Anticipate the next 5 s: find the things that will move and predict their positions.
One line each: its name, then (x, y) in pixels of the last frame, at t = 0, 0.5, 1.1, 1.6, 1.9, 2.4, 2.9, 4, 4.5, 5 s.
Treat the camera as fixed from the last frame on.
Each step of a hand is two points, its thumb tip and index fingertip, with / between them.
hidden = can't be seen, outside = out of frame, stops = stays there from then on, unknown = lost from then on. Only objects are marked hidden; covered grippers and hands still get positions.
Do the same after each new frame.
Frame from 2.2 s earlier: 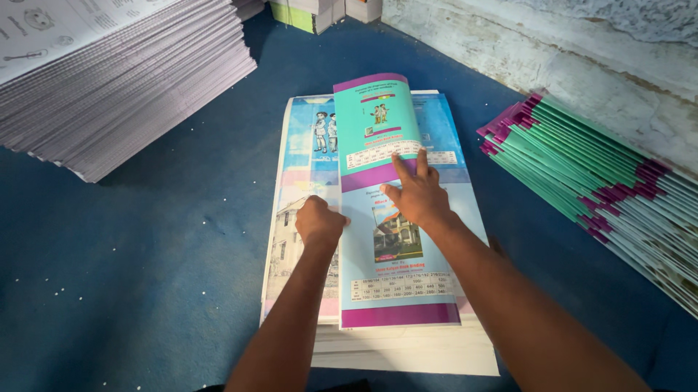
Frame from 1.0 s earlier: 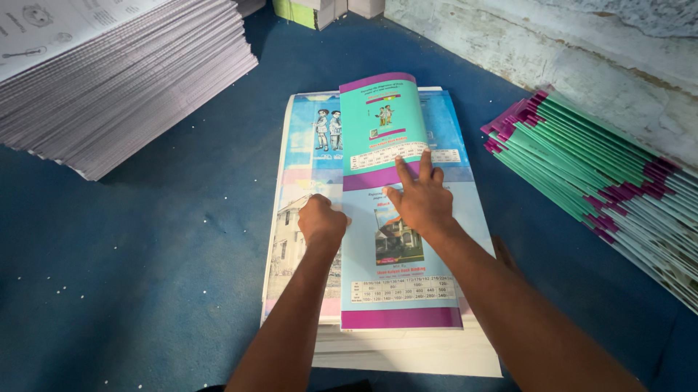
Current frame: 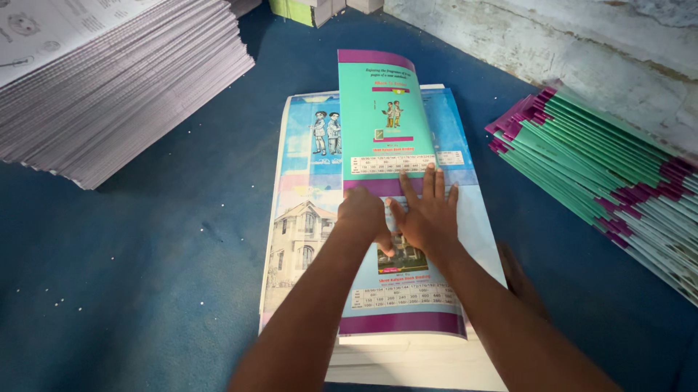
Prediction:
brown wooden creasing block: (519, 281) (519, 281) (530, 273) (460, 234) (439, 208) (416, 133) (407, 97) (413, 95) (429, 134) (442, 180)
left hand: (387, 254)/(368, 211) (388, 257)/(365, 217) (387, 259)/(376, 197) (387, 260)/(375, 199) (387, 259)/(376, 199) (386, 259)/(373, 198) (387, 257)/(373, 196) (387, 257)/(372, 195) (386, 254)/(374, 193) (388, 247)/(374, 186)
right hand: (389, 202)/(403, 170) (471, 194)/(471, 179) (517, 270)/(523, 256) (459, 228)/(439, 204) (449, 217)/(426, 197) (434, 157)/(419, 139) (430, 123)/(419, 104) (432, 123)/(420, 104) (439, 152)/(425, 134) (447, 192)/(431, 170)

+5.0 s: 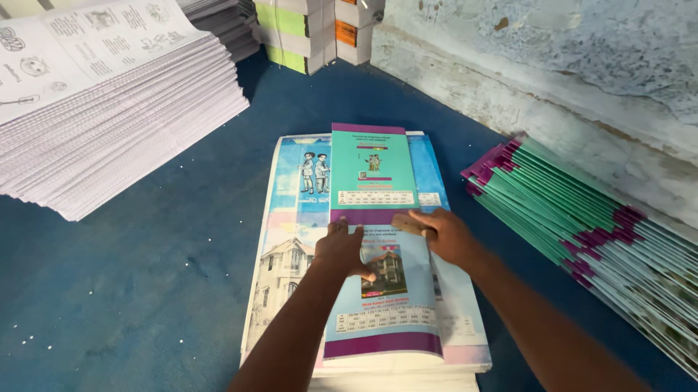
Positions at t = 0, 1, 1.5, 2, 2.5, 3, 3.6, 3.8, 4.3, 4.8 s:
green and pale blue cover sheet with magenta bands: (377, 221) (378, 221) (379, 223) (379, 223) (380, 223) (389, 231) (412, 229) (436, 211) (601, 145) (661, 205)
brown wooden creasing block: (417, 226) (429, 300) (434, 338) (441, 368) (502, 307) (525, 348) stops
left hand: (370, 284)/(358, 225) (372, 282)/(358, 225) (370, 282)/(360, 223) (371, 283)/(360, 225) (369, 282)/(357, 227) (396, 291)/(371, 242) (408, 269)/(382, 231) (399, 265)/(369, 238) (401, 279)/(373, 253) (402, 280)/(377, 253)
right hand: (426, 232)/(411, 212) (440, 301)/(417, 278) (445, 332)/(416, 313) (452, 361)/(422, 343) (492, 298)/(494, 275) (471, 272)/(473, 258) (452, 251)/(452, 246) (485, 226)/(482, 217) (684, 167)/(681, 150) outside/(687, 226)

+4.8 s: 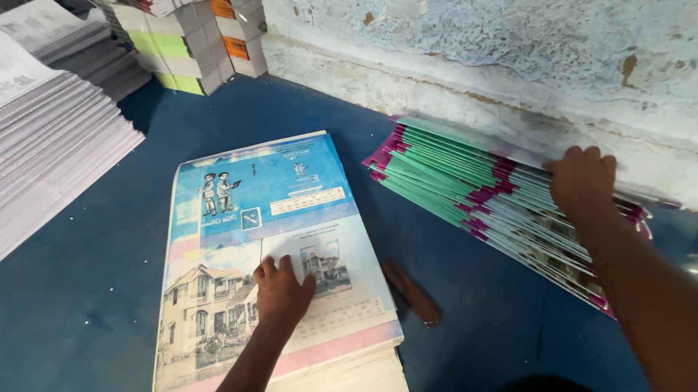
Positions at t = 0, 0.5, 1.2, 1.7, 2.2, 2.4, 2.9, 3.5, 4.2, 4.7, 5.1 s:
green and blue cover sheet with dark purple bands: (262, 237) (262, 237) (261, 242) (258, 242) (264, 234) (282, 237) (297, 241) (289, 232) (253, 230) (262, 234) (263, 238)
left hand: (312, 278)/(285, 258) (301, 287)/(286, 260) (196, 324)/(165, 317) (197, 326)/(171, 327) (169, 317)/(166, 312) (208, 323)/(198, 307) (236, 325)/(217, 302) (244, 306)/(241, 280) (233, 270)/(231, 282) (238, 288)/(220, 292) (239, 295)/(216, 289)
right hand: (563, 173)/(545, 168) (504, 198)/(506, 177) (356, 276)/(372, 262) (357, 263)/(360, 239) (377, 247)/(376, 230) (393, 254)/(393, 228) (367, 254)/(367, 219) (287, 298)/(269, 265) (254, 267)/(254, 233) (266, 265)/(277, 219) (266, 272)/(270, 226)

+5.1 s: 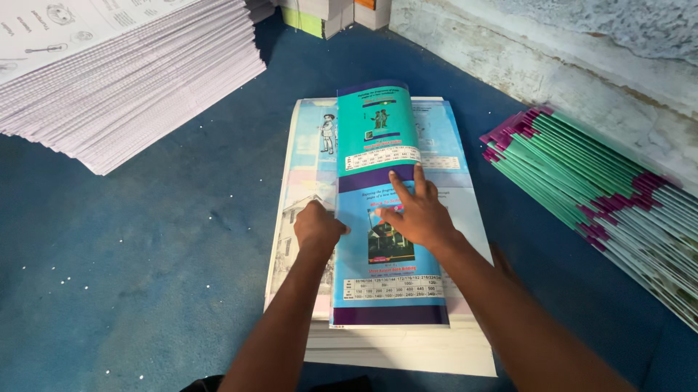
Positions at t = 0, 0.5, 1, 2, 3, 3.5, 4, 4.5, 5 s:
brown wooden creasing block: (502, 261) (502, 261) (502, 261) (502, 261) (511, 245) (433, 224) (418, 180) (411, 131) (411, 105)
left hand: (348, 231)/(327, 221) (345, 232)/(325, 218) (344, 231)/(327, 216) (364, 245)/(357, 213) (386, 257)/(379, 206) stops
right hand: (379, 217)/(392, 175) (375, 217)/(389, 177) (376, 220)/(389, 180) (383, 216)/(400, 186) (512, 260)/(517, 249) (444, 234)/(426, 213) (428, 191)/(415, 173) (422, 145)/(414, 129) (419, 118)/(419, 101)

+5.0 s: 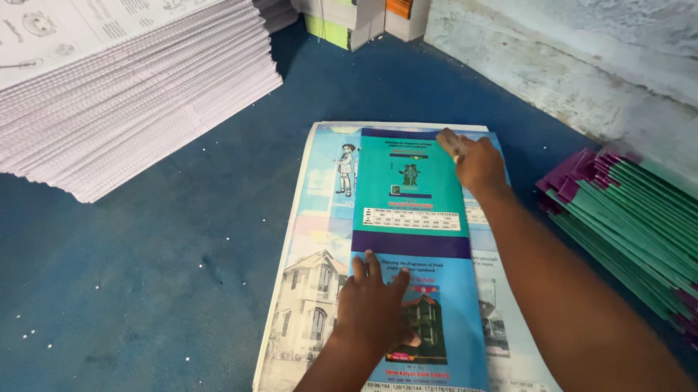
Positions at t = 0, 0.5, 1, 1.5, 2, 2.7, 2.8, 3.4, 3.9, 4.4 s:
brown wooden creasing block: (454, 147) (454, 154) (465, 213) (480, 257) (488, 339) outside outside (594, 381) outside outside
green and blue cover sheet with dark purple bands: (412, 247) (411, 249) (415, 258) (417, 246) (419, 248) (417, 248) (417, 249) (419, 251) (433, 269) (492, 290)
left hand: (414, 348)/(405, 268) (415, 344)/(405, 267) (413, 345)/(405, 269) (415, 323)/(405, 253) (416, 322)/(394, 245) (416, 319)/(394, 242) (416, 320)/(394, 244) (417, 323)/(394, 248) (438, 343)/(406, 268) (495, 360)/(471, 303)
right hand: (458, 154)/(459, 133) (456, 161)/(456, 139) (470, 215)/(460, 193) (477, 248)/(467, 222) (486, 321)/(471, 289) outside outside (564, 354)/(565, 326) (542, 332)/(554, 312) (518, 303)/(528, 301)

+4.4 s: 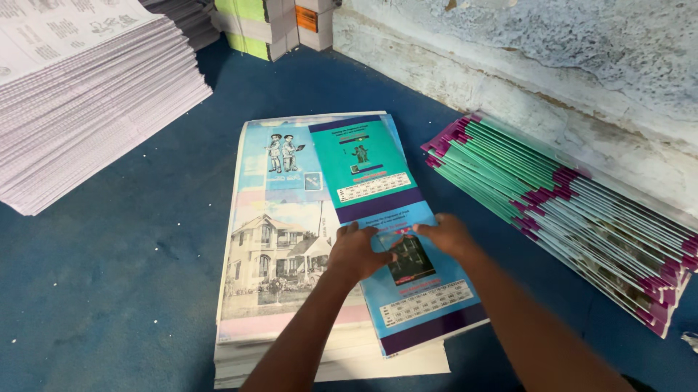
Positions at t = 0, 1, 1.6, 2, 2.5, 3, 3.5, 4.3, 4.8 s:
green and blue cover sheet with dark purple bands: (383, 212) (589, 108) (589, 169) (579, 167) (579, 167) (579, 167) (579, 167) (579, 167) hidden
green and blue cover sheet with dark purple bands: (323, 201) (323, 201) (323, 201) (323, 201) (324, 202) (323, 201) (325, 195) (371, 202) (371, 200)
left hand: (393, 262)/(375, 230) (371, 250)/(357, 229) (372, 253)/(358, 229) (356, 255)/(354, 232) (295, 275)/(270, 241) (298, 277)/(271, 247) (225, 250)/(209, 246) (301, 268)/(285, 252) (301, 263)/(307, 236)
right hand: (411, 226)/(421, 227) (634, 122)/(632, 110) (630, 195)/(624, 181) (510, 194)/(522, 173) (414, 250)/(430, 243) (413, 237)/(418, 224) (427, 229)/(426, 214) (425, 223)/(429, 191) (370, 245)/(363, 213)

